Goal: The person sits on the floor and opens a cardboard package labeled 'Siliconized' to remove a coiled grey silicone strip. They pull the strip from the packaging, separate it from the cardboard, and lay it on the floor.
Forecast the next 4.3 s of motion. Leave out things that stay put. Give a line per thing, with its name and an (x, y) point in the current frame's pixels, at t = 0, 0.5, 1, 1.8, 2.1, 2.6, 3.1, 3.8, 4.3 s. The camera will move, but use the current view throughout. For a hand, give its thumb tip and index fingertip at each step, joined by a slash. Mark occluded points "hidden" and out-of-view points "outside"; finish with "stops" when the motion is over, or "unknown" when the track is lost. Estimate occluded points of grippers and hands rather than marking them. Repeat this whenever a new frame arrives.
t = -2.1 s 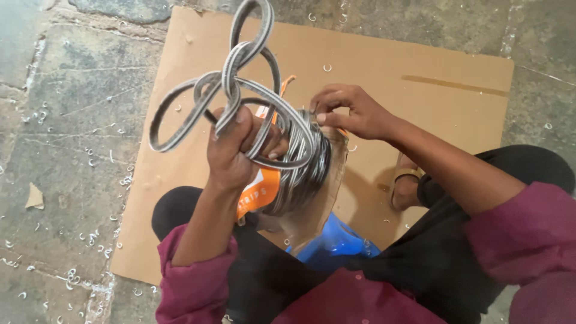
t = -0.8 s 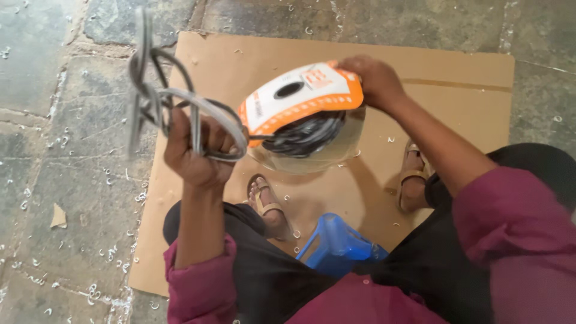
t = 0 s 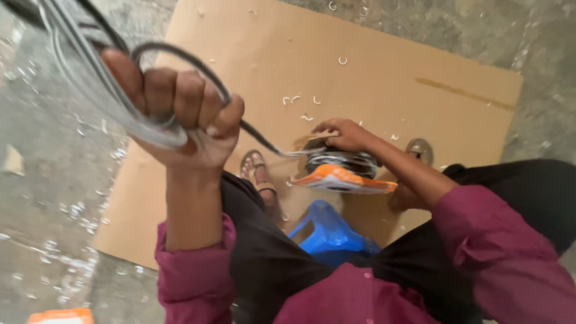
orange and white cardboard spool: (342, 168) (371, 155) (243, 58) (243, 58) (243, 58) (243, 58) (243, 58) (280, 106) (276, 116)
loose grey silicone strip: (121, 76) (282, 78) (346, 97) (373, 165) (372, 162) (373, 254) (317, 165) (313, 152) (322, 147)
left hand: (117, 54)/(161, 113) (228, 45)/(243, 69) (320, 111)/(315, 99) (383, 183)/(380, 186) (394, 197)/(378, 199) outside (318, 206)/(319, 200) (297, 146)/(295, 117) (297, 113)/(285, 128)
right hand: (327, 142)/(319, 130) (334, 156)/(352, 168) (435, 69)/(421, 107) (378, 91)/(366, 122) (333, 123)/(333, 128) (333, 92)/(333, 100) (336, 116)/(338, 120) (320, 132)/(305, 130) (342, 116)/(328, 121)

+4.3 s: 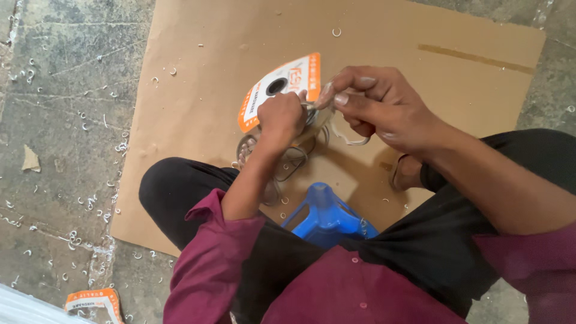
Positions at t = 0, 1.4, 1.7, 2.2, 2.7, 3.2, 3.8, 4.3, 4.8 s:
orange and white cardboard spool: (284, 99) (317, 146) (304, 144) (308, 161) (329, 158) (312, 149) (315, 161) (309, 171) (333, 142)
loose grey silicone strip: (320, 131) (286, 109) (318, 127) (329, 100) (327, 138) (302, 131) (270, 136) (251, 131) (235, 131)
left hand: (304, 94)/(293, 110) (322, 115)/(294, 90) (338, 145)/(340, 133) (316, 119)/(306, 144) (415, 270)/(378, 262) (369, 177)/(364, 200) (299, 105)/(311, 146) (301, 61)/(319, 107) (248, 49)/(266, 55)
right hand: (338, 97)/(324, 103) (316, 112)/(312, 105) (347, 119)/(341, 118) (417, 41)/(388, 41) (318, 173)/(328, 172) (329, 154)/(337, 142) (336, 153)/(339, 146) (345, 174)/(352, 165) (395, 124)/(391, 113)

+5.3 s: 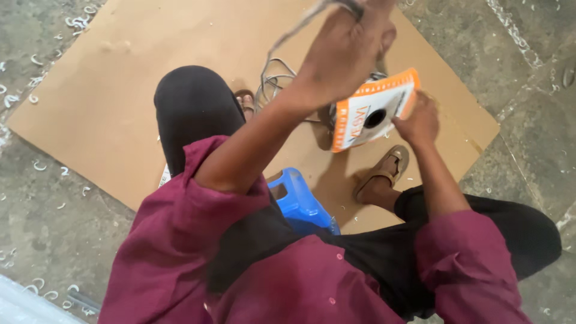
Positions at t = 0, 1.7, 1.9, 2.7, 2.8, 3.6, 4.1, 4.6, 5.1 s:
orange and white cardboard spool: (371, 108) (455, 114) stops
loose grey silicone strip: (284, 59) (297, 77) (289, 74) (300, 76) (304, 74) (297, 76) (326, 78) (280, 98) (298, 95)
left hand: outside/(357, 48) outside outside outside (95, 12)/outside outside outside/(220, 11) outside/(123, 12) outside/(123, 14)
right hand: (392, 118)/(419, 91) (439, 106)/(422, 108) (481, 112)/(462, 117) (539, 98)/(550, 105) (540, 89)/(546, 87) (470, 111)/(485, 107) (391, 82)/(385, 70) (352, 156)/(348, 161) (494, 164)/(487, 166)

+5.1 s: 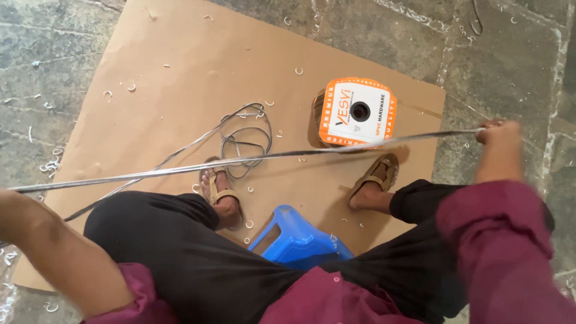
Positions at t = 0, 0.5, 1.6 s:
left hand: (24, 159)/(40, 170) (51, 127)/(41, 124) (208, 181)/(185, 190)
right hand: (432, 123)/(427, 127) (468, 20)/(465, 25) (408, 153)/(408, 157)

